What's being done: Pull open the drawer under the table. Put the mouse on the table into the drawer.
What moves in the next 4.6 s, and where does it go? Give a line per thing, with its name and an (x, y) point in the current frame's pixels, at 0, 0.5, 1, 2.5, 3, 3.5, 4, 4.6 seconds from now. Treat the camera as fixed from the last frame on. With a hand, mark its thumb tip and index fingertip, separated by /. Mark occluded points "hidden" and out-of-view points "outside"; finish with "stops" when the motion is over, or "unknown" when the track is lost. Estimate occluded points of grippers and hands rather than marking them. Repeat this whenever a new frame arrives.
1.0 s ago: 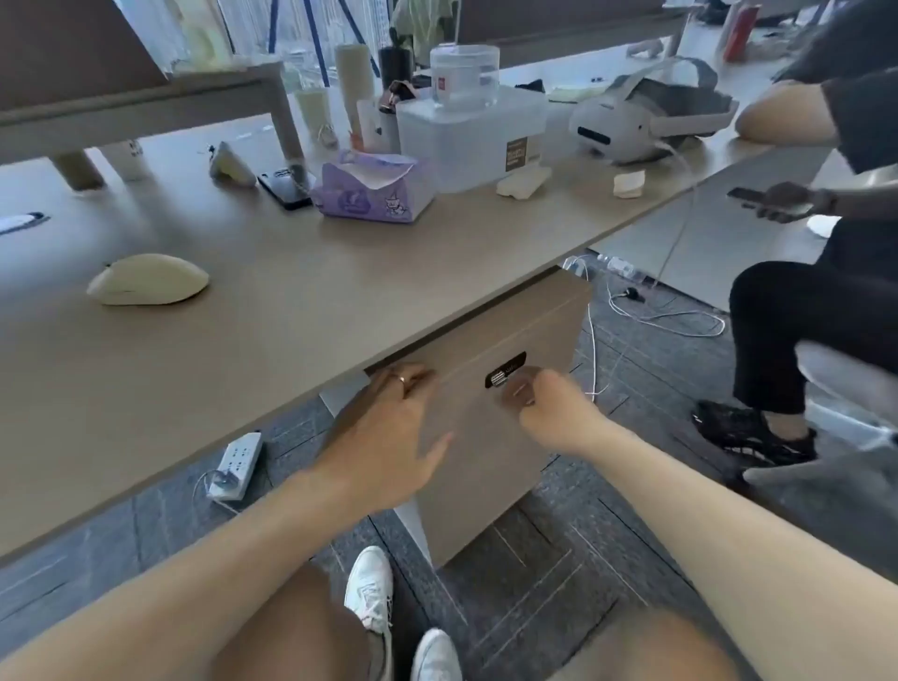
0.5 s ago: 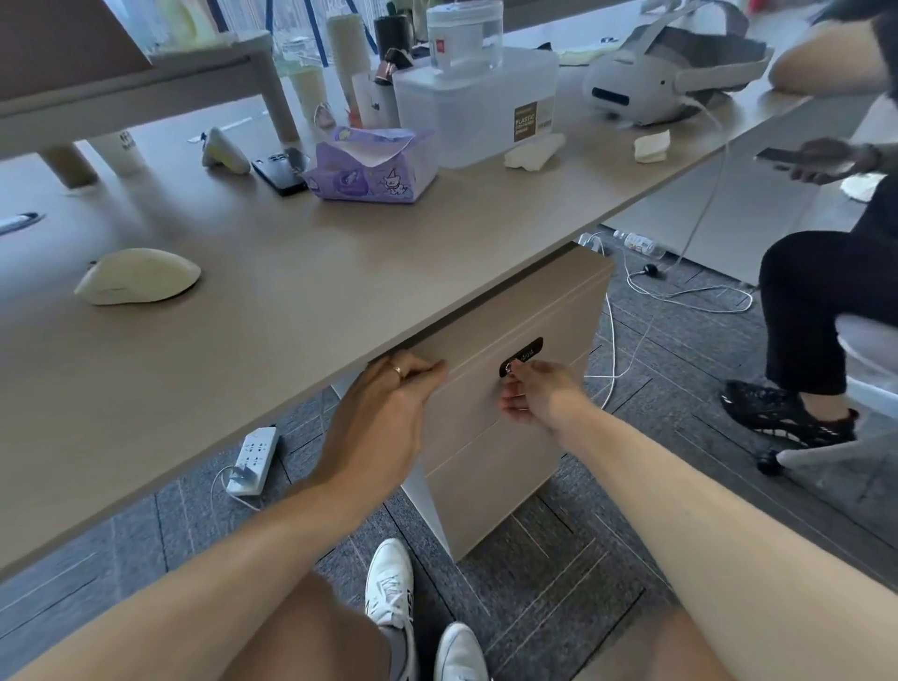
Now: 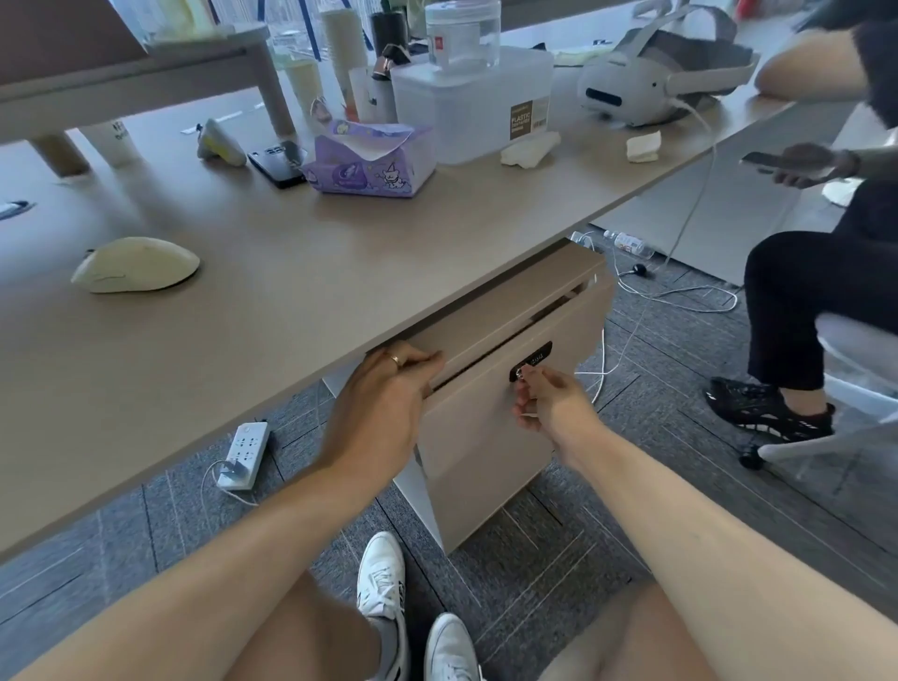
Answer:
wooden drawer with black lock: (525, 374) (603, 447) (646, 478) (623, 488) stops
cream computer mouse: (136, 265) (136, 265) (136, 265) (136, 265) (111, 266) (195, 244) (479, 218) (619, 338)
left hand: (411, 389)/(442, 353) (411, 391)/(444, 351) (436, 396)/(439, 357) (81, 353)/(48, 306) (70, 352)/(62, 302) (62, 352)/(64, 304) (378, 374)/(364, 270) (518, 478)/(481, 338)
right hand: (523, 371)/(518, 384) (624, 456)/(609, 461) (672, 491)/(651, 501) (102, 294)/(128, 234) (109, 288)/(107, 236) (203, 263)/(176, 208) (498, 253)/(467, 175) (615, 357)/(613, 279)

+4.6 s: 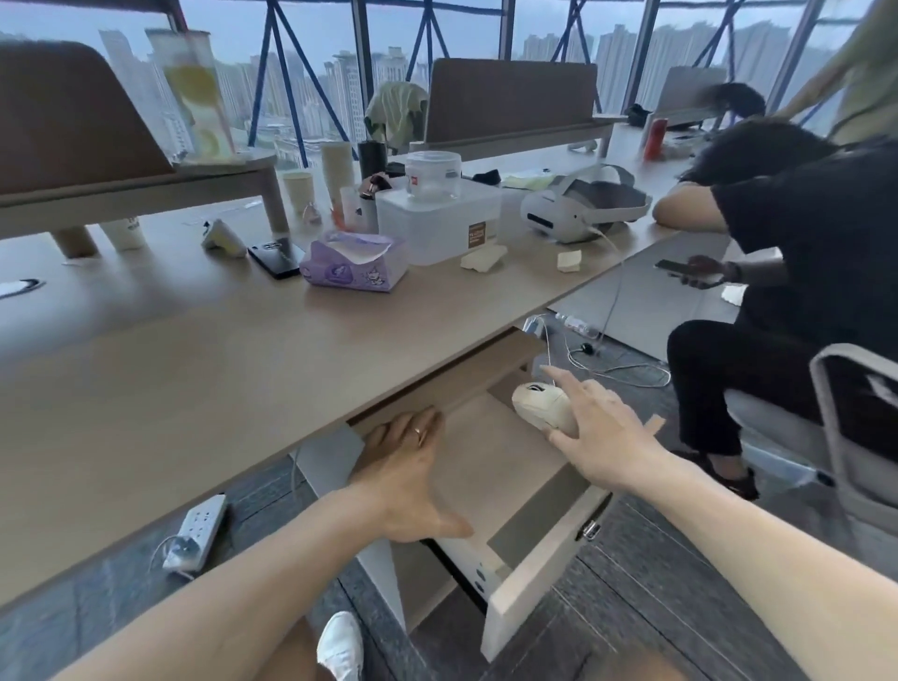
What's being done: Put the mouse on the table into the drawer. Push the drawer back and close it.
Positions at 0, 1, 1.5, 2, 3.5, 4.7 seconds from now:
wooden drawer with black lock: (564, 550) (564, 550) (564, 550) (568, 538) (483, 448) (474, 428)
cream computer mouse: (547, 409) (489, 457) (490, 450) (503, 469) hidden hidden
left hand: (473, 525)/(444, 407) (471, 522)/(446, 402) (471, 524)/(447, 401) (470, 531)/(443, 403) (417, 477)/(422, 419) (383, 464)/(417, 419)
right hand: (547, 424)/(543, 364) (498, 474)/(481, 432) (476, 466)/(485, 412) (576, 475)/(647, 433) (489, 430)/(501, 415) (452, 427)/(474, 402)

